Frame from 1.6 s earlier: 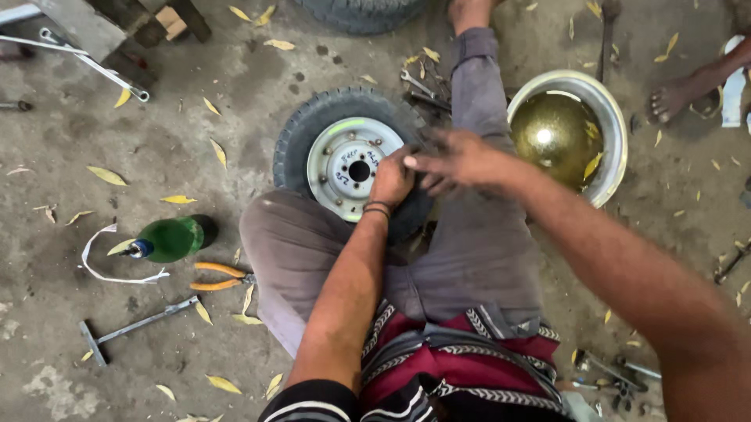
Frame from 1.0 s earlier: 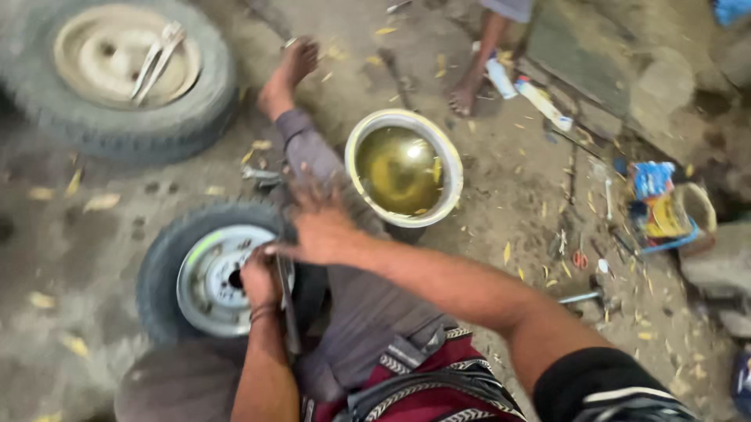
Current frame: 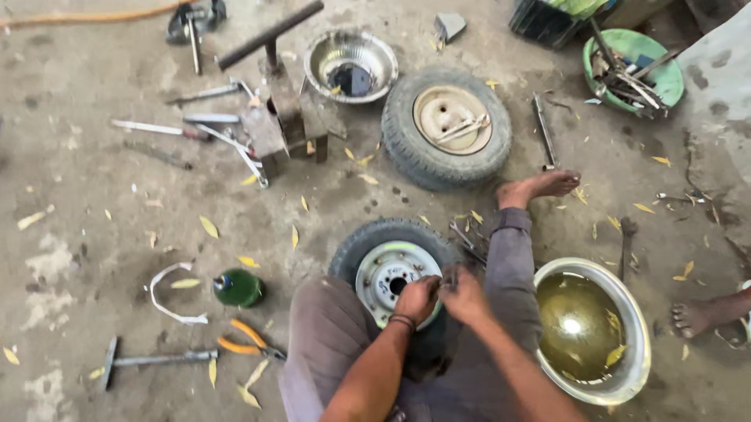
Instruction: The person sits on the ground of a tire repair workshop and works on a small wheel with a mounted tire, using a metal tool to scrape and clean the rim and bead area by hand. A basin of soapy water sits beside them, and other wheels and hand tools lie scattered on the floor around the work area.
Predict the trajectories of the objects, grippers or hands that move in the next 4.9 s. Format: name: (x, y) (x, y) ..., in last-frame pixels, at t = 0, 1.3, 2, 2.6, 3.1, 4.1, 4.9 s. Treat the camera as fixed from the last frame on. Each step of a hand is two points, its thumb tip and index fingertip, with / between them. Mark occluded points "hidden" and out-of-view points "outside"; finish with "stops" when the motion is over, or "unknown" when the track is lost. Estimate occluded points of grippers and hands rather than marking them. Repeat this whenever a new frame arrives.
dark T-handle socket wrench: (448, 281) (458, 290) (464, 303) (431, 306) (433, 289) (428, 295) (445, 272)
left hand: (442, 289)/(447, 275) (455, 291)/(456, 286) (411, 286)/(415, 281) (424, 310)/(425, 305) (405, 248)/(405, 237) (409, 316)/(383, 326) (495, 303)/(485, 297)
right hand: (441, 285)/(446, 268) (460, 299)/(476, 274) (473, 319)/(481, 312) (438, 326)/(453, 325) (441, 318)/(457, 305) (458, 271)/(457, 259) (434, 275)/(407, 242)

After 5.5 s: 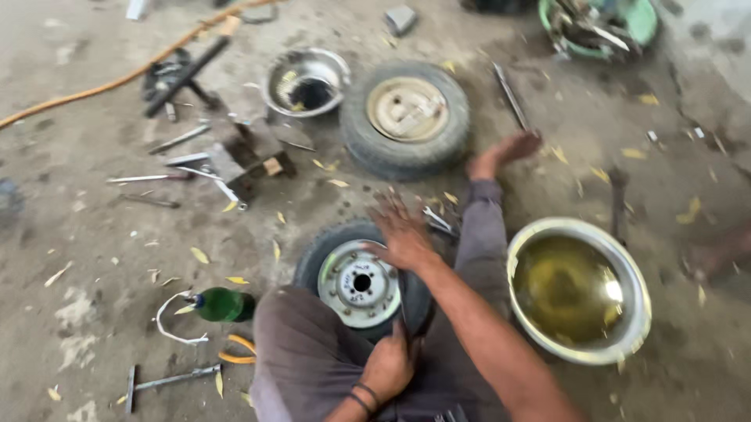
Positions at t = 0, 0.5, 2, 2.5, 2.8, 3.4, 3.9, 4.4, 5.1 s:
dark T-handle socket wrench: (401, 293) (379, 235) (381, 270) (392, 248) (378, 257) (369, 253) (398, 247) (386, 233) (384, 255)
left hand: (420, 337)/(400, 319) (356, 281)/(351, 232) (368, 283)/(357, 268) (366, 269)/(371, 245) (351, 278)/(354, 259) (345, 257)/(353, 230) (378, 313)/(379, 308) (367, 253)/(371, 211) (355, 304)/(355, 282)
right hand: (363, 249)/(370, 211) (387, 271)/(385, 234) (382, 265)/(401, 241) (389, 275)/(385, 252) (376, 249)/(395, 234) (382, 273)/(388, 236) (383, 252)/(395, 213) (389, 274)/(378, 226) (391, 264)/(421, 230)

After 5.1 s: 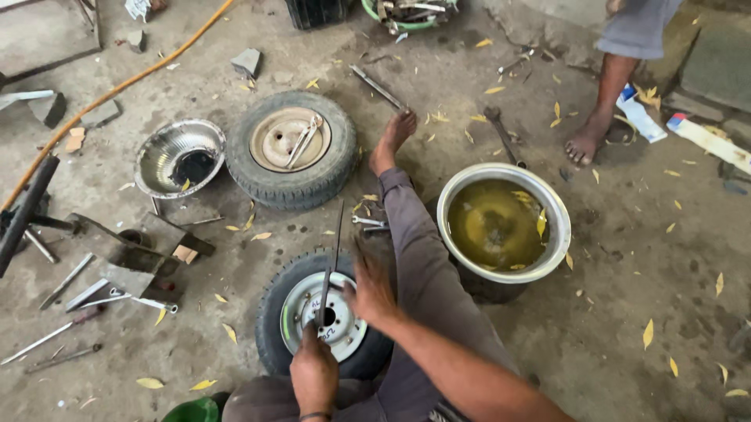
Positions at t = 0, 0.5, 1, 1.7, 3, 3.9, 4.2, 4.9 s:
dark T-handle socket wrench: (327, 281) (325, 298) (338, 262) (319, 270) (314, 282) (314, 303) (340, 274) (319, 278)
left hand: (324, 340)/(314, 321) (316, 304)/(291, 289) (361, 338)/(353, 330) (347, 337)/(327, 318) (311, 299)/(284, 266) (305, 313)/(299, 298) (362, 334)/(357, 329) (350, 329)/(330, 314)
right hand: (338, 286)/(348, 241) (344, 299)/(338, 275) (324, 294)/(340, 242) (312, 297)/(320, 247) (334, 285)/(336, 253) (323, 313)/(322, 277) (322, 280)/(333, 232) (312, 290)/(317, 245)

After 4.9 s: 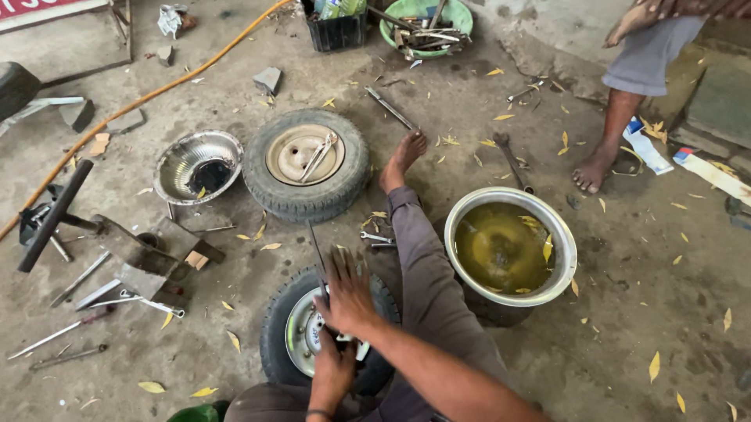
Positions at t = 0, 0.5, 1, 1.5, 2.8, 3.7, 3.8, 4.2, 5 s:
dark T-handle socket wrench: (326, 291) (323, 312) (345, 291) (345, 307) (361, 302) (342, 303) (332, 299) (368, 304) (353, 313)
left hand: (354, 344)/(335, 328) (316, 317)/(305, 310) (338, 337)/(331, 328) (353, 328)/(338, 316) (360, 333)/(354, 325) (347, 327)/(329, 307) (337, 332)/(308, 312) (383, 337)/(378, 344) (342, 350)/(335, 349)
right hand: (319, 303)/(327, 258) (339, 313)/(335, 291) (339, 299)/(352, 286) (331, 289)/(329, 263) (356, 263)/(381, 233) (350, 312)/(325, 279) (355, 299)/(334, 286) (359, 306)/(367, 284) (368, 308)/(355, 304)

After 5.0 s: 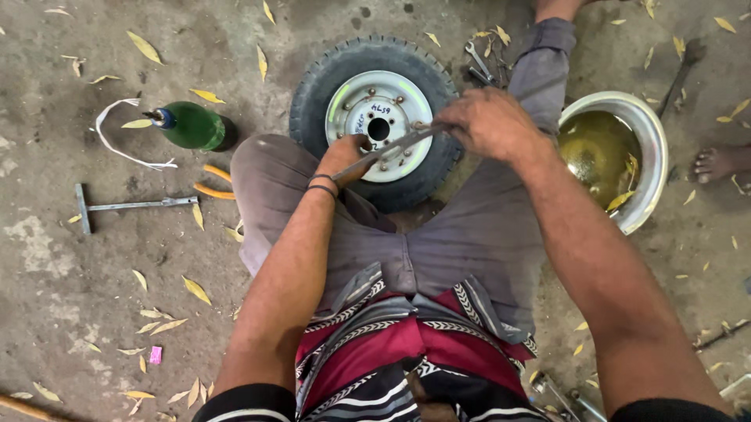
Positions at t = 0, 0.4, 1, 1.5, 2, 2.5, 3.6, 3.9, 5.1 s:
dark T-handle socket wrench: (432, 129) (454, 100) (442, 155) (411, 150) (417, 125) (422, 127) (435, 143) (417, 121) (428, 141)
left hand: (379, 153)/(368, 147) (375, 156)/(368, 147) (403, 143)/(407, 136) (414, 126)/(411, 116) (359, 70)/(352, 47) (383, 159)/(363, 155) (414, 194)/(413, 162) (435, 138)/(433, 123) (415, 200)/(401, 177)
right hand: (452, 135)/(441, 121) (466, 123)/(483, 115) (445, 154)/(454, 160) (419, 171)/(426, 161) (419, 155)/(431, 133) (467, 100)/(472, 79) (425, 129)/(478, 91) (404, 153)/(395, 129) (436, 96)/(450, 70)

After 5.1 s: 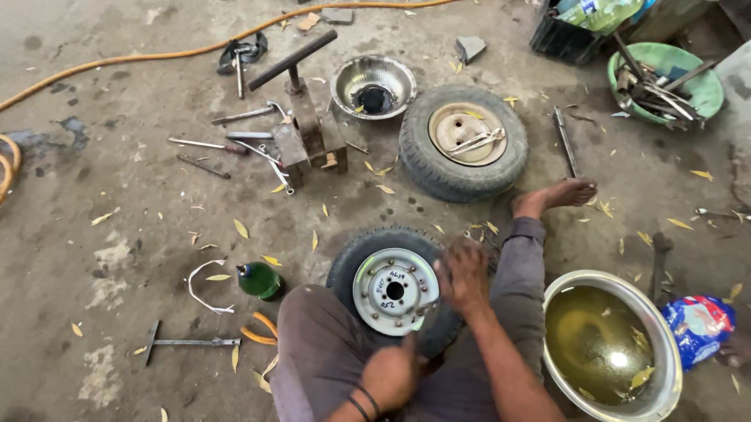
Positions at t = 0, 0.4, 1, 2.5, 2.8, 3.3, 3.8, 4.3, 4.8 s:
dark T-handle socket wrench: (432, 307) (430, 281) (427, 297) (422, 289) (426, 304) (420, 295) (433, 310) (429, 293) (427, 286)
left hand: (422, 359)/(411, 338) (436, 310)/(428, 296) (417, 357)/(407, 330) (401, 297)/(404, 276) (418, 351)/(410, 330) (396, 286)/(406, 259) (429, 353)/(419, 349) (400, 296)/(408, 276) (421, 332)/(415, 316)
right hand: (436, 273)/(445, 256) (432, 306)/(429, 282) (415, 293)/(450, 257) (429, 312)/(436, 280) (427, 280)/(465, 254) (426, 331)/(434, 293) (424, 296)/(459, 264) (442, 289)/(456, 278) (426, 311)/(422, 266)

